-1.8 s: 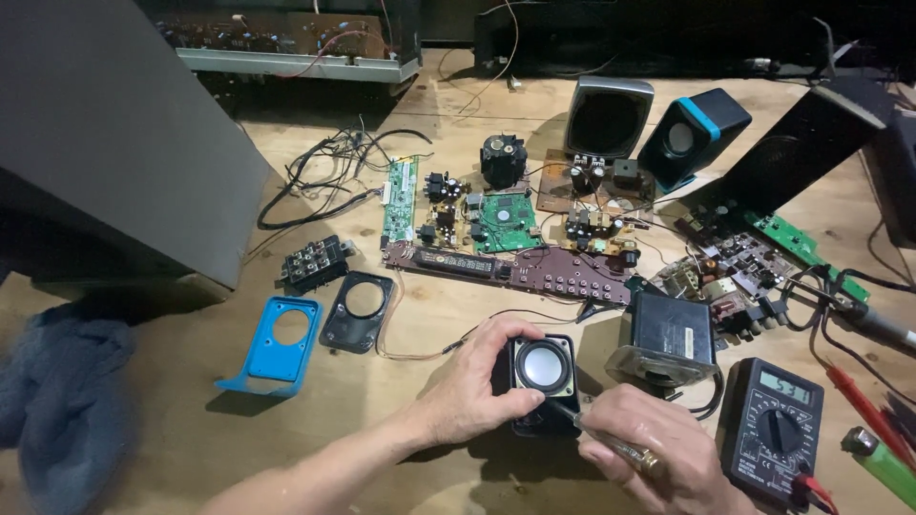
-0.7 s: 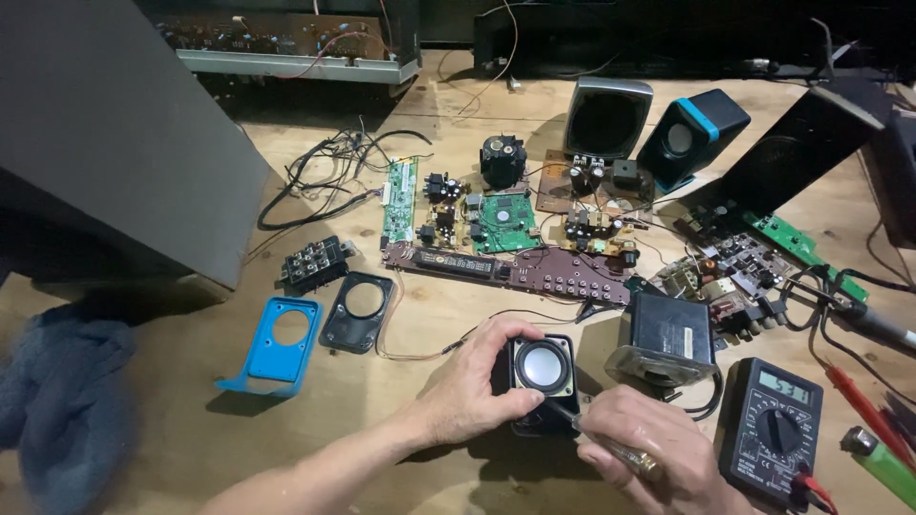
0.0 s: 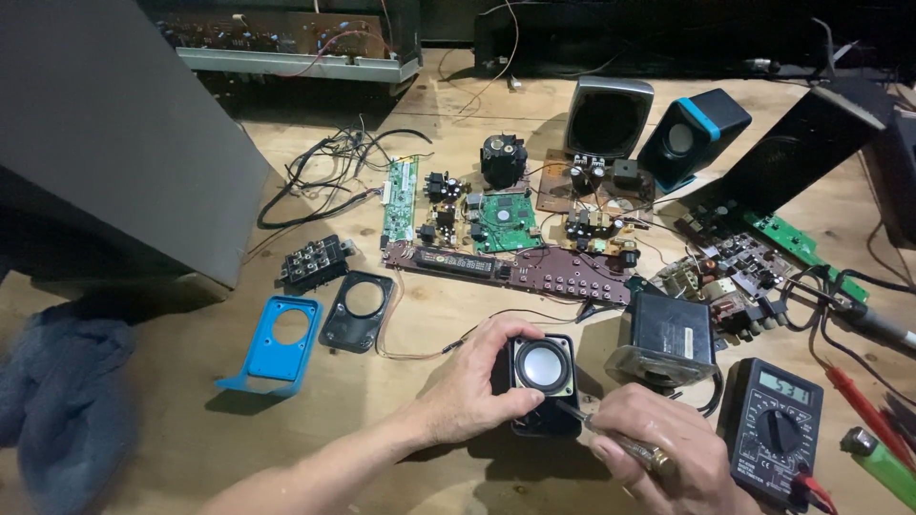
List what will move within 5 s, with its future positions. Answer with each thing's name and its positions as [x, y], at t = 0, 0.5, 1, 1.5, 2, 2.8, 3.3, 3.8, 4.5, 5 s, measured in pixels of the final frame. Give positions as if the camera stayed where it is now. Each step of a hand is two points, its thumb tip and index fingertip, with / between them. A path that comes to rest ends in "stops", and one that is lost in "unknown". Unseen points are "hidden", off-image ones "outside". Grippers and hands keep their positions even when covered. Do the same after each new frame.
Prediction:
clear-handled screwdriver: [615, 436] [620, 436] [621, 436] [622, 434] [623, 420] [616, 431] [607, 433] [599, 446] [616, 437] [610, 443]
right hand: [600, 441]/[590, 435] [602, 435]/[595, 440] [599, 437]/[595, 439] [603, 434]/[595, 434] [602, 416]/[595, 413] [600, 429]/[593, 425] [591, 444]/[578, 422] [577, 462]/[571, 432] [600, 442]/[593, 433] [592, 455]/[590, 436]

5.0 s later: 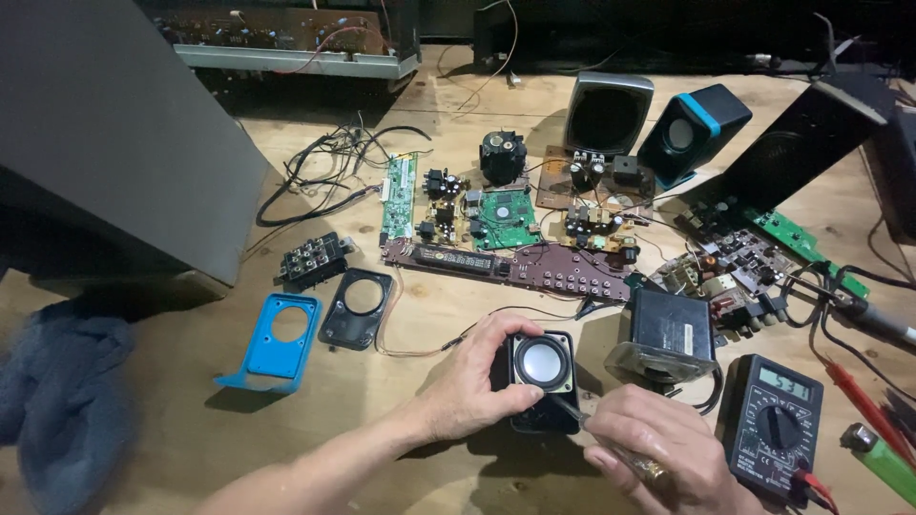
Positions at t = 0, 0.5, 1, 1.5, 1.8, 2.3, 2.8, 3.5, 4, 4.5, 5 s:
clear-handled screwdriver: [610, 439] [604, 443] [594, 448] [608, 446] [631, 434] [611, 437] [628, 438] [620, 427] [614, 433] [608, 438] [623, 434]
right hand: [591, 452]/[589, 433] [582, 455]/[581, 437] [570, 465]/[576, 442] [585, 457]/[587, 438] [616, 442]/[607, 433] [587, 449]/[583, 424] [612, 441]/[602, 436] [602, 436]/[593, 423] [596, 447]/[589, 430] [589, 455]/[578, 430] [613, 442]/[598, 437]

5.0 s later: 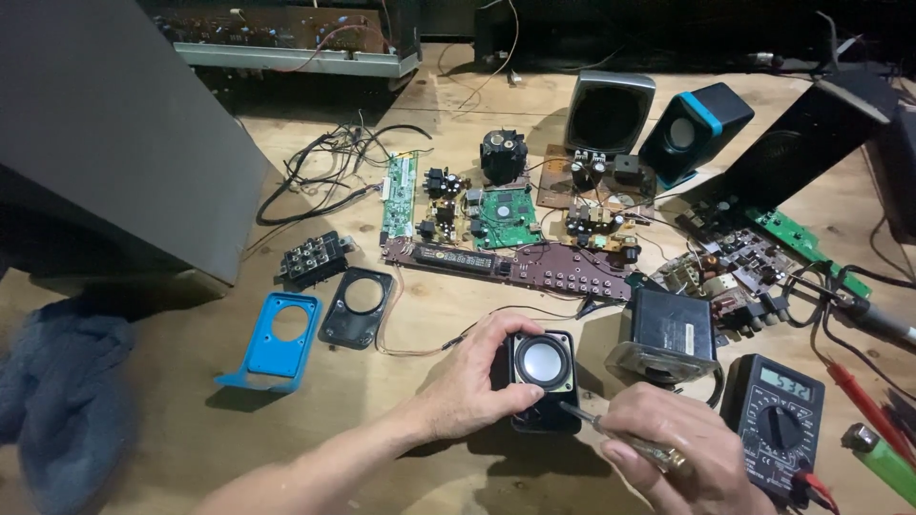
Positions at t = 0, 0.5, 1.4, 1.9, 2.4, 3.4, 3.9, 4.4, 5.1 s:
clear-handled screwdriver: [623, 433] [619, 428] [622, 427] [608, 435] [607, 437] [619, 441] [615, 428] [630, 433] [654, 397]
right hand: [612, 441]/[597, 436] [599, 431]/[596, 425] [607, 433]/[598, 421] [589, 450]/[578, 418] [588, 449]/[582, 435] [605, 446]/[593, 441] [599, 437]/[593, 426] [613, 436]/[607, 429] [662, 386]/[645, 386]

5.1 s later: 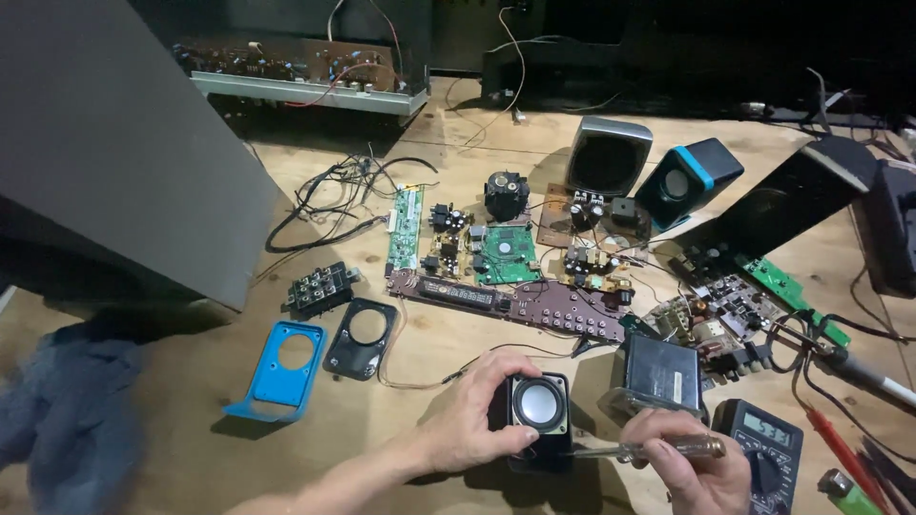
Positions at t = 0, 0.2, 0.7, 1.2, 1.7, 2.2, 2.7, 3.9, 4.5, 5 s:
clear-handled screwdriver: [641, 449] [644, 448] [649, 447] [648, 451] [645, 458] [635, 446] [636, 444] [641, 452] [641, 450] [661, 464]
left hand: [530, 433]/[534, 377] [529, 433]/[535, 376] [529, 434]/[535, 376] [512, 427]/[528, 375] [511, 451]/[532, 384] [514, 447]/[528, 383] [515, 448]/[528, 385] stops
right hand: [648, 440]/[633, 437] [654, 436]/[638, 434] [664, 436]/[646, 426] [661, 441]/[639, 437] [656, 449]/[636, 447] [639, 441]/[623, 437] [642, 437]/[625, 433] [642, 448]/[631, 444] [644, 444]/[630, 444] [667, 465]/[648, 452]

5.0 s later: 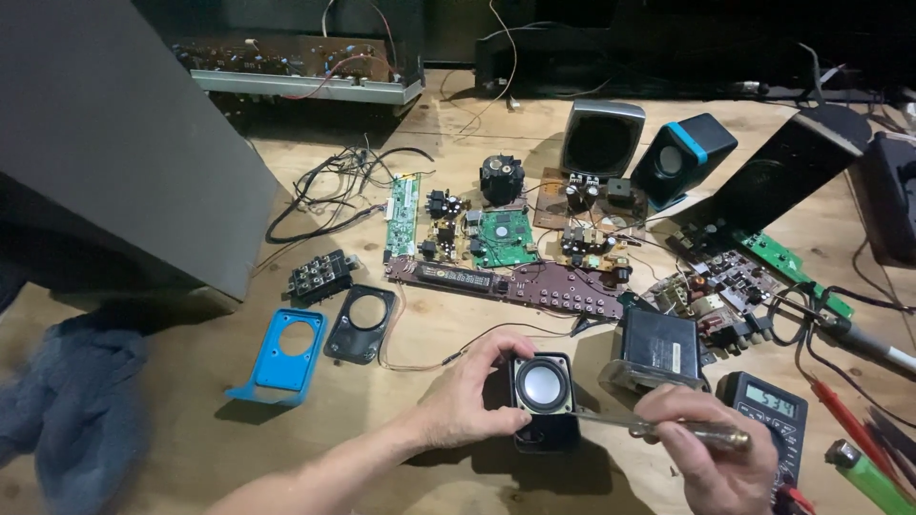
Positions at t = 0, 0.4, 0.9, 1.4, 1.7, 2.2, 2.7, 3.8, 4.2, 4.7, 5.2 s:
clear-handled screwdriver: [660, 426] [659, 392] [655, 389] [657, 389] [655, 390] [653, 393] [683, 432] [608, 455] [600, 462] stops
right hand: [666, 427]/[646, 416] [672, 393]/[656, 380] [666, 395]/[649, 380] [666, 390]/[651, 378] [666, 395]/[650, 379] [661, 397]/[648, 382] [700, 429]/[678, 420] [587, 464]/[585, 450] [579, 474]/[582, 457] [576, 478]/[583, 464] [580, 480]/[586, 466]

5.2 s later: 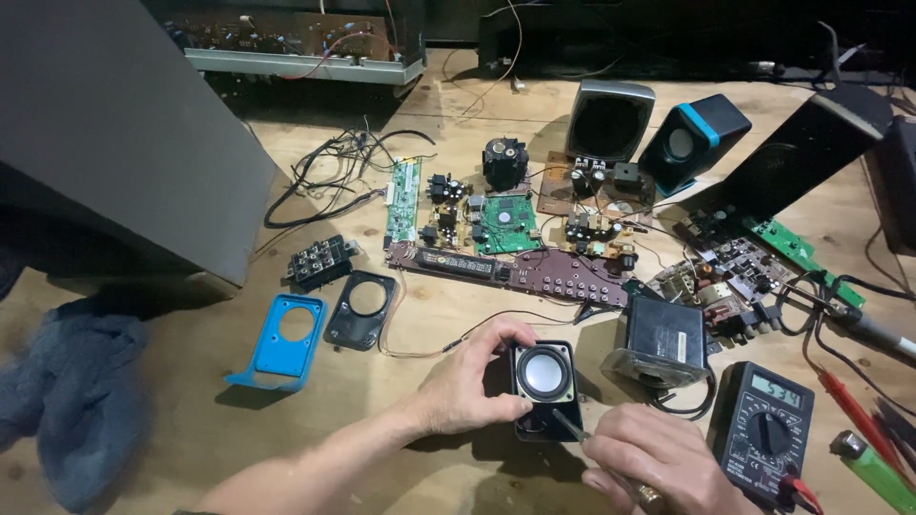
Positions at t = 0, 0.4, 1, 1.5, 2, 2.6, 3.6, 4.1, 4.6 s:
right hand: [582, 470]/[589, 455] [581, 469]/[588, 455] [580, 466]/[585, 450] [580, 471]/[577, 450] [580, 471]/[579, 452] [587, 471]/[582, 452] [593, 455]/[588, 449] [584, 458]/[584, 443] [576, 464]/[581, 445]

